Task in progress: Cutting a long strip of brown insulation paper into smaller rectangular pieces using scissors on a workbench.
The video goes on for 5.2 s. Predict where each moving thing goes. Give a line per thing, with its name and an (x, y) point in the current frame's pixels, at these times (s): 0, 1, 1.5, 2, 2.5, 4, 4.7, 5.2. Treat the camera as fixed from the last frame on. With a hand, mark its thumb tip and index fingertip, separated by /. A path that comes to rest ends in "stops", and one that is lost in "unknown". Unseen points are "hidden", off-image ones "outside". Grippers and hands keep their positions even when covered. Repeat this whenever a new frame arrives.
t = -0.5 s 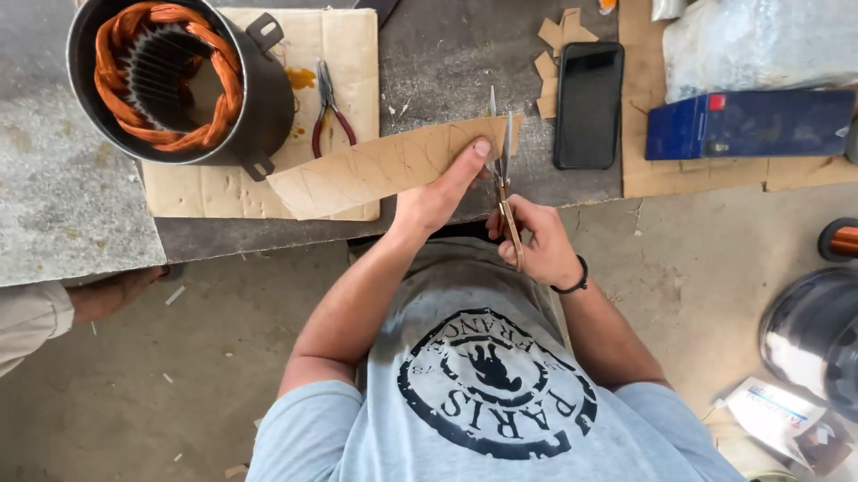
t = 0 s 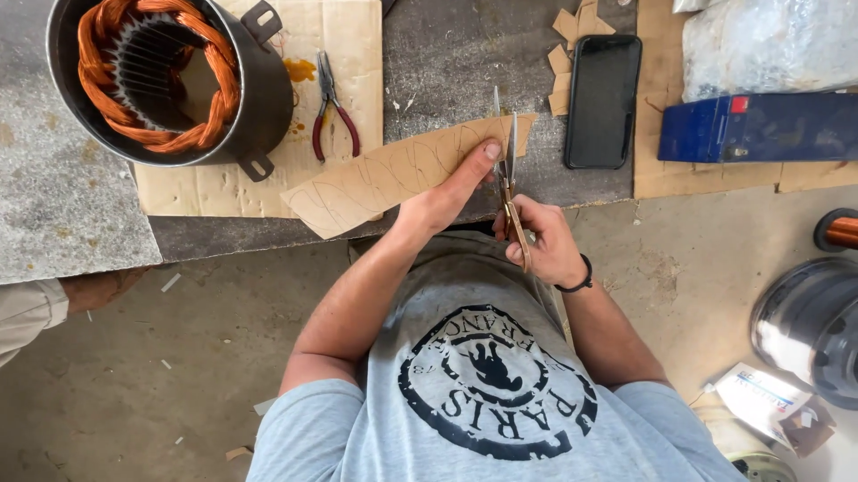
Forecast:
metal scissors with copper-colored handles: (507, 185) (507, 192) (518, 177) (611, 155) (602, 156) (562, 149) (553, 163) (547, 169)
long strip of brown insulation paper: (405, 169) (408, 176) (469, 90) (518, 191) (505, 178) (445, 212) (433, 206) (429, 206)
left hand: (490, 152)/(492, 166) (491, 157)/(495, 167) (520, 117)/(517, 135) (543, 155)/(536, 149) (554, 130)/(547, 132) (372, 210)/(378, 221) (452, 218)/(451, 227) (487, 234)/(489, 237)
right hand: (503, 255)/(499, 234) (494, 254)/(494, 238) (519, 203)/(505, 222) (614, 203)/(579, 210) (604, 205)/(571, 212) (524, 207)/(534, 205) (505, 218)/(520, 214) (505, 219)/(517, 217)

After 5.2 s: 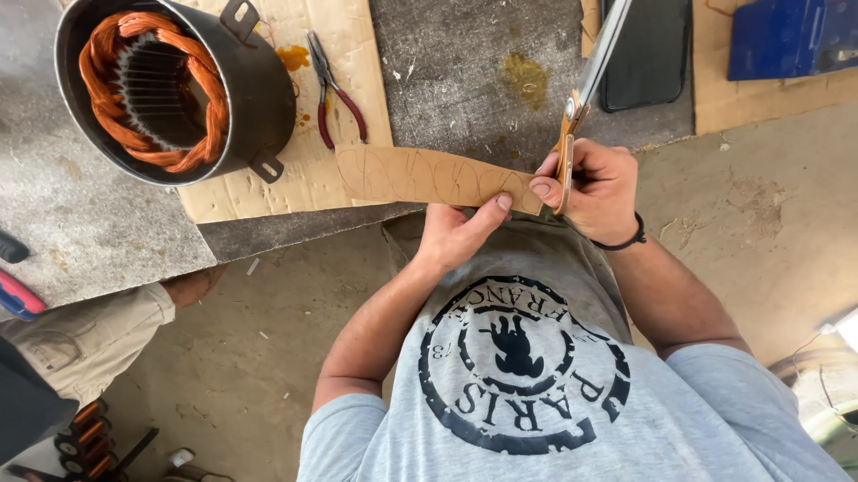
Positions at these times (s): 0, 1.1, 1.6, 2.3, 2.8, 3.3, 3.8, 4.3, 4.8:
metal scissors with copper-colored handles: (572, 112) (522, 167) (523, 169) (517, 157) (519, 142) (559, 121) (633, 49) (593, 72) (594, 72)
long strip of brown insulation paper: (440, 177) (419, 169) (424, 174) (424, 144) (434, 97) (430, 24) outside outside outside
left hand: (507, 199)/(511, 201) (493, 136)/(506, 131) (494, 134)/(508, 123) (485, 118)/(502, 126) (496, 87)/(505, 109) (489, 43)/(479, 64) outside outside outside
right hand: (528, 179)/(543, 174) (515, 257)/(521, 223) (514, 249)/(516, 218) (507, 225)/(511, 218) (515, 191)/(514, 203) (567, 171)/(543, 185) (590, 128)/(600, 127) (562, 142)/(585, 144) (560, 139)/(579, 141)

